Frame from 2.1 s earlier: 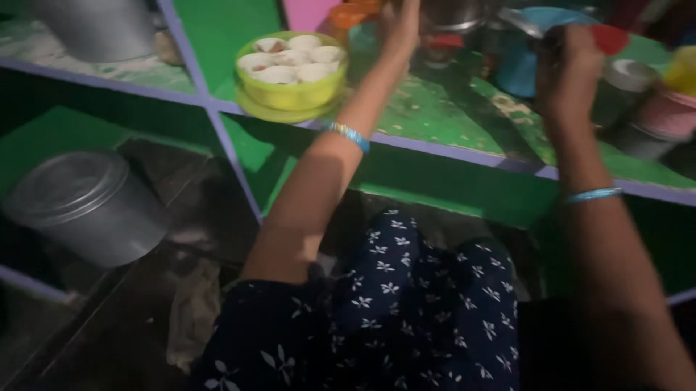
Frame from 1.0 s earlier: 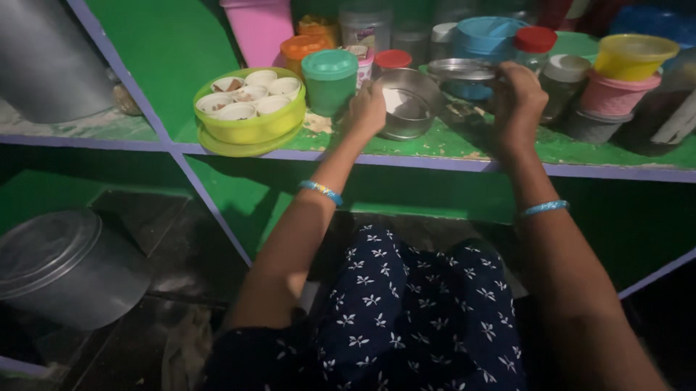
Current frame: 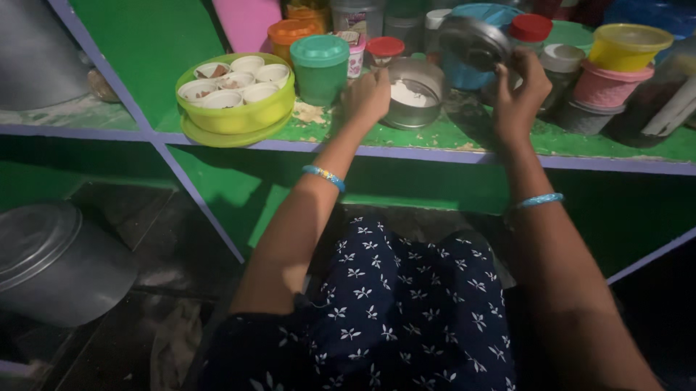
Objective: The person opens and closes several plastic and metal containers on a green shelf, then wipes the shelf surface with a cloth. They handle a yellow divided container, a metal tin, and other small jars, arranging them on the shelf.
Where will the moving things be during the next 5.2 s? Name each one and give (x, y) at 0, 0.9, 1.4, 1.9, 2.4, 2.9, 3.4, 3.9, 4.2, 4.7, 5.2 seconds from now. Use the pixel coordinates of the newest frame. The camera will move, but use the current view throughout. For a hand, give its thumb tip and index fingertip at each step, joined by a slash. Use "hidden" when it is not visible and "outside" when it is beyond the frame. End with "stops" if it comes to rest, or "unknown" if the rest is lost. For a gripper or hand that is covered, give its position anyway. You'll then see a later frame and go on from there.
steel tin: (411, 96) (418, 106) (421, 106) (420, 110) (419, 111) (420, 113) (417, 115) (419, 115) (416, 116) (419, 119) (418, 123)
steel tin lid: (475, 43) (431, 55) (427, 68) (419, 80) (416, 85) (413, 87) (411, 88) (414, 88) (411, 90) (414, 91) (413, 98)
left hand: (383, 70)/(380, 80) (406, 63)/(395, 48) (411, 67)/(396, 61) (401, 77)/(393, 89) (396, 81)/(390, 83) (421, 128)/(398, 75) (420, 129)/(399, 74) (419, 129)/(401, 77) (419, 129)/(400, 74) (418, 131)/(399, 80) (416, 133)/(396, 73)
right hand: (500, 69)/(511, 56) (466, 59)/(462, 64) (455, 69)/(459, 63) (437, 76)/(444, 81) (437, 79)/(446, 80) (409, 113)/(406, 62) (409, 112)/(407, 71) (413, 112)/(406, 74) (408, 114)/(405, 76) (400, 108)/(408, 76) (409, 117)/(404, 81)

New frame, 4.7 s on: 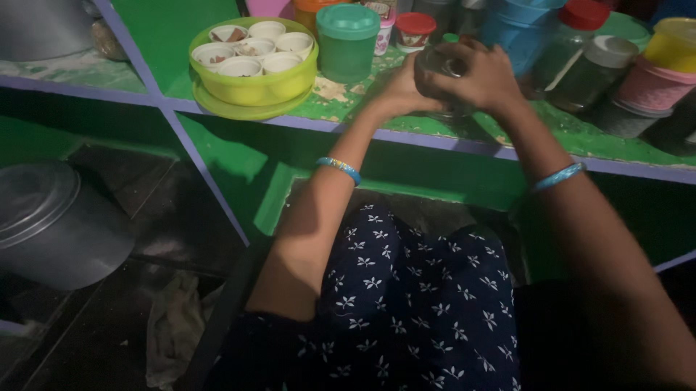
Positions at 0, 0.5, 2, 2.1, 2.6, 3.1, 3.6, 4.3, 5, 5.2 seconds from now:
left hand: (444, 109)/(428, 51) (442, 111)/(425, 43) (443, 110)/(428, 53) (443, 111)/(429, 54) (442, 112)/(433, 53) (437, 107)/(432, 51) (434, 102)/(427, 49) (447, 107)/(441, 60) (438, 108)/(432, 69) (444, 111)/(430, 62)
right hand: (429, 82)/(439, 46) (438, 93)/(435, 52) (430, 89)/(424, 52) (432, 88)/(425, 53) (427, 82)/(428, 51) (421, 66)/(428, 51) (413, 55)/(443, 49) (433, 75)/(433, 45) (415, 62)/(440, 42) (427, 84)/(423, 57)

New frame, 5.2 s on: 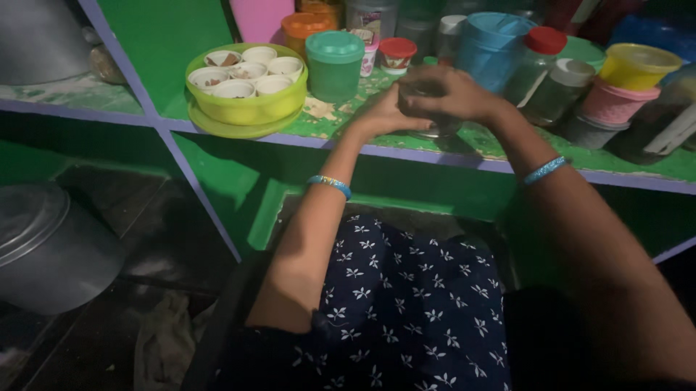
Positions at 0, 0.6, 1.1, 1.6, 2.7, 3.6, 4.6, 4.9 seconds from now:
right hand: (409, 104)/(404, 79) (401, 94)/(402, 74) (397, 80)/(412, 65) (407, 98)/(404, 74) (404, 96)/(397, 71) (399, 81)/(410, 72) (400, 76)/(428, 59) (413, 107)/(414, 73)

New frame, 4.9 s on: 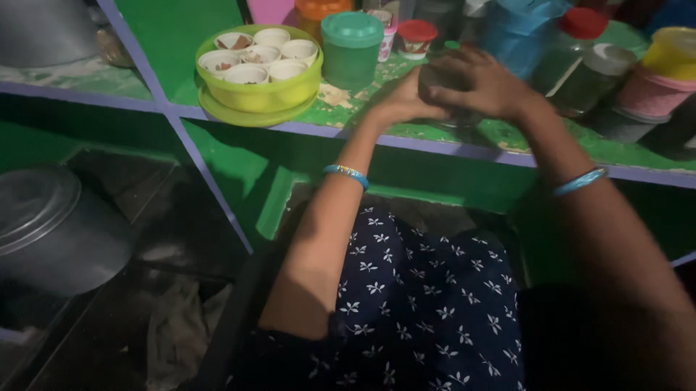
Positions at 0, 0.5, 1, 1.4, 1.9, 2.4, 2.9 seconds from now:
steel tin lid: (449, 75) (446, 82) (449, 84) (446, 84) (449, 82) (456, 90) hidden
left hand: (445, 118)/(442, 70) (445, 121)/(435, 70) (446, 124)/(431, 77) (448, 124)/(432, 73) (455, 121)/(444, 71) (450, 128)/(435, 84) (447, 121)/(431, 118)
right hand: (434, 99)/(436, 63) (437, 93)/(440, 70) (435, 103)/(434, 69) (435, 110)/(431, 75) (426, 82)/(455, 73) (457, 129)/(466, 81) (462, 132)/(474, 113)

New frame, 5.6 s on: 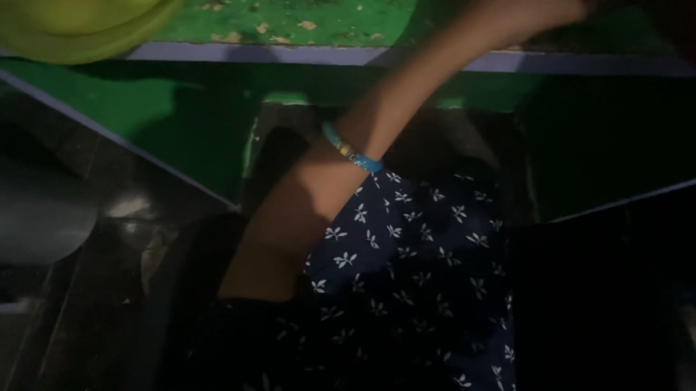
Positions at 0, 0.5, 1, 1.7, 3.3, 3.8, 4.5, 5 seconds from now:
yellow divided spice container: (82, 9) (82, 9) (82, 9) (82, 9) (82, 9) (82, 9) (82, 9) outside
round yellow plastic lid: (83, 42) (83, 42) (83, 42) (83, 42) (83, 42) (83, 42) (129, 10) (135, 12)
left hand: (578, 11)/(571, 17) outside outside outside outside outside outside/(73, 29) (66, 14)/(99, 33)

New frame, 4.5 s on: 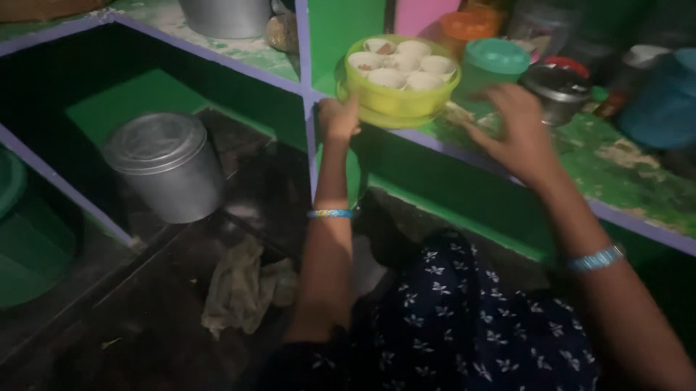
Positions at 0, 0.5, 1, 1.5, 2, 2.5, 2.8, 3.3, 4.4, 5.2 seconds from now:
steel tin: (552, 100) (552, 100) (552, 100) (552, 100) (552, 100) (552, 100) (552, 100) (552, 100) (553, 95) (475, 99)
steel tin lid: (557, 81) (557, 81) (557, 81) (557, 81) (557, 81) (557, 81) (557, 81) (557, 81) (560, 77) (481, 77)
yellow divided spice container: (401, 77) (393, 81) (389, 79) (540, 95) (652, 160) (679, 179) stops
round yellow plastic lid: (389, 111) (387, 112) (377, 106) (392, 82) (426, 75) (572, 94) outside (646, 163) (676, 163) (676, 163)
teal lidded plastic jar: (492, 67) (492, 67) (492, 67) (492, 67) (492, 67) (492, 67) (492, 67) (492, 67) (446, 59) (399, 40)
left hand: (354, 90)/(341, 107) (349, 100)/(351, 113) (329, 86)/(336, 88) (339, 80)/(351, 75) (359, 85)/(373, 79) (521, 88)/(529, 74) (582, 114)/(616, 100) (548, 145)/(586, 133) (466, 68)/(413, 30) (411, 58)/(372, 50)
right hand: (473, 128)/(482, 101) (410, 121)/(415, 99) (414, 120)/(417, 95) (580, 154)/(607, 126) (648, 211)/(668, 184) outside outside outside (548, 112)/(587, 55) (475, 110)/(490, 68)

